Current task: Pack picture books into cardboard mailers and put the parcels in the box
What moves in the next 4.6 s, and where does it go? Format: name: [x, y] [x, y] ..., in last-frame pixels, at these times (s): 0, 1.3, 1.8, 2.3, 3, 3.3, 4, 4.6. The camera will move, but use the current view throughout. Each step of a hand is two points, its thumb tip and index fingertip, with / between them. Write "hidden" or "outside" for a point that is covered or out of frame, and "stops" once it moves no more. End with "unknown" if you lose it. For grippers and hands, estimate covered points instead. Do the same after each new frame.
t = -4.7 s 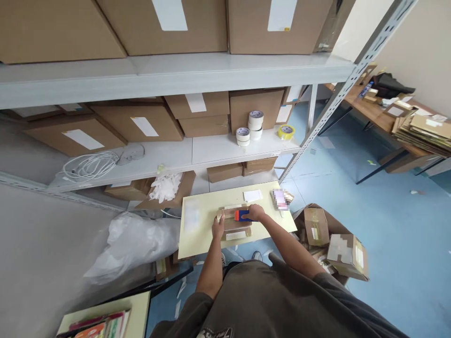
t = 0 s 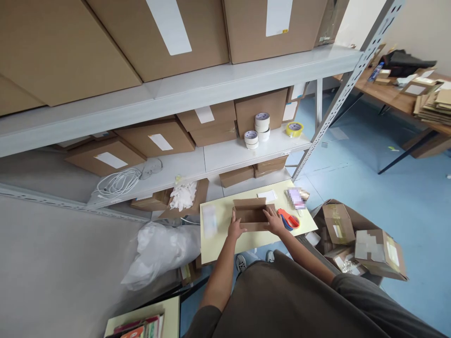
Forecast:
small cardboard mailer box: [252, 215] [246, 212] [246, 212] [246, 212] [246, 212] [246, 212] [251, 209] [240, 209]
white wrapped packet: [209, 221] [209, 221] [203, 218] [195, 219] [237, 209] [241, 213] [246, 214] [246, 214]
left hand: [249, 230]/[242, 220] [216, 224]/[216, 217] [204, 229]/[205, 224] [198, 223]/[200, 221] [244, 210]/[245, 214] [237, 216]/[240, 221] [246, 225]/[240, 214] [235, 222]/[234, 216]
right hand: [265, 226]/[262, 211] [222, 217]/[220, 208] [209, 230]/[211, 219] [208, 218]/[207, 214] [247, 203]/[241, 200] unknown

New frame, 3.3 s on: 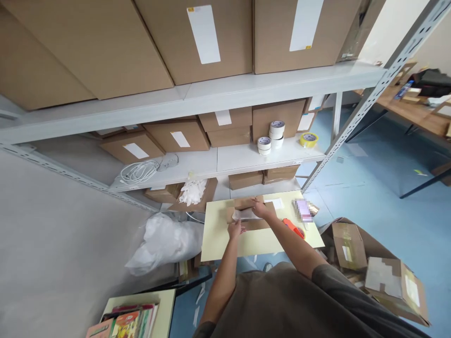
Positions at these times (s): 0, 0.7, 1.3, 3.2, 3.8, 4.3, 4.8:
small cardboard mailer box: [250, 214] [256, 213] [245, 212] [257, 220] stops
orange and blue tape dispenser: [294, 228] [294, 228] [294, 228] hidden [261, 217] [265, 218] [267, 223]
left hand: [241, 218]/[244, 223] [249, 228]/[245, 217] [238, 223]/[238, 217] [251, 229]/[251, 215] [253, 238]/[252, 218] [255, 218]/[253, 210] [265, 216]/[264, 217]

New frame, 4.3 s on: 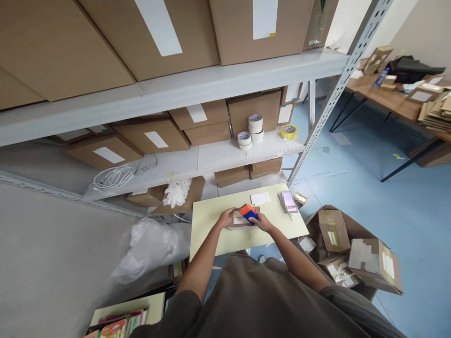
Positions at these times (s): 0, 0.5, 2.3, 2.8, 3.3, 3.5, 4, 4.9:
orange and blue tape dispenser: [249, 213] [250, 218] [257, 216] [256, 214] [257, 214] [279, 215] [250, 211] [252, 211]
left hand: [239, 215]/[238, 207] [247, 212]/[247, 213] [223, 212]/[223, 218] [227, 216]/[222, 218] [234, 213]/[232, 213] [235, 213]/[233, 214] unknown
right hand: [248, 218]/[249, 213] [251, 225]/[251, 220] [256, 217]/[264, 217] [255, 215]/[263, 216] [255, 216]/[264, 216] [276, 215]/[285, 216] [250, 212]/[260, 212] [253, 213]/[262, 212]

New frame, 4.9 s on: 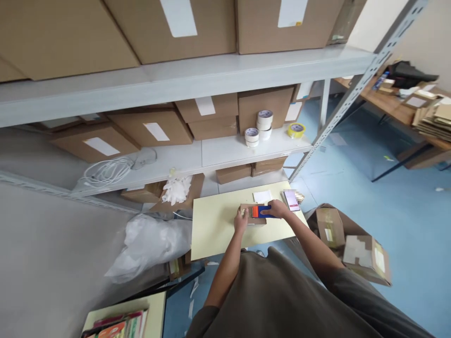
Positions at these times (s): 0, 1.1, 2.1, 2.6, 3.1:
small cardboard mailer box: [252, 214] [235, 220] [260, 215] [235, 216] [239, 212]
orange and blue tape dispenser: [261, 211] [233, 219] [293, 219] [281, 214] [269, 208]
left hand: [246, 209]/[243, 207] [224, 215]/[223, 215] [247, 211]/[245, 213] [225, 207]/[227, 209] [231, 207]/[230, 211]
right hand: [261, 213]/[270, 212] [231, 221]/[239, 215] [292, 220]/[300, 221] unknown

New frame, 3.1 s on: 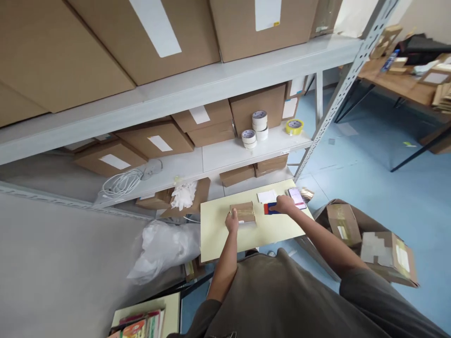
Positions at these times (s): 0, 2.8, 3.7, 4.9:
small cardboard mailer box: [242, 213] [243, 198] stops
orange and blue tape dispenser: [271, 208] [285, 217] stops
strip of white shipping labels: [266, 196] [266, 196] [267, 197] [289, 192]
right hand: [269, 210]/[277, 205] [272, 205]/[269, 195] [271, 193]/[274, 192] [295, 187]/[298, 192]

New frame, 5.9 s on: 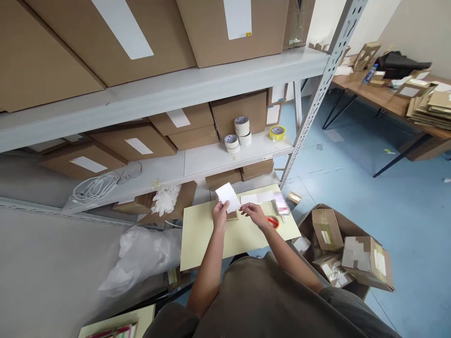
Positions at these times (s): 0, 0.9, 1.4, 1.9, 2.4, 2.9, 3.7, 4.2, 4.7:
single white shipping label: [228, 197] [236, 214] [220, 216] [153, 221] [129, 239] [176, 213] [220, 207] [224, 208] [226, 206]
label backing paper: hidden hidden hidden [198, 210] [163, 201] hidden hidden hidden hidden
left hand: [229, 201]/[229, 201] [237, 212]/[238, 210] [221, 216]/[225, 219] [143, 227]/[154, 226] [122, 240]/[132, 239] [181, 222]/[183, 221] [215, 214]/[214, 212] [217, 215]/[216, 214] [223, 212]/[225, 204]
right hand: [242, 208]/[241, 210] [237, 212]/[237, 214] [221, 214]/[225, 217] [198, 209]/[205, 207] [163, 202]/[168, 200] [177, 220]/[182, 224] [223, 213]/[225, 215] [228, 216]/[228, 215] [230, 224]/[229, 216]

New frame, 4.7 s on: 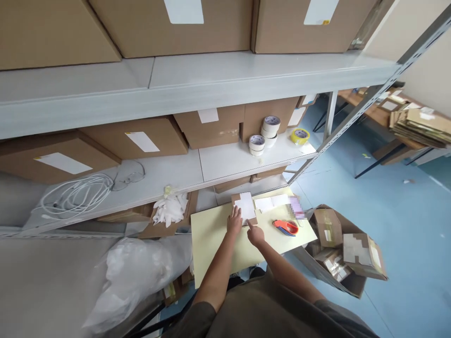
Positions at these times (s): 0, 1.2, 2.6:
small cardboard mailer box: [244, 209] [275, 202] hidden
single white shipping label: [244, 211] [276, 202] hidden
left hand: [242, 218]/[243, 210] [272, 218]/[268, 201] [317, 217]/[311, 209]

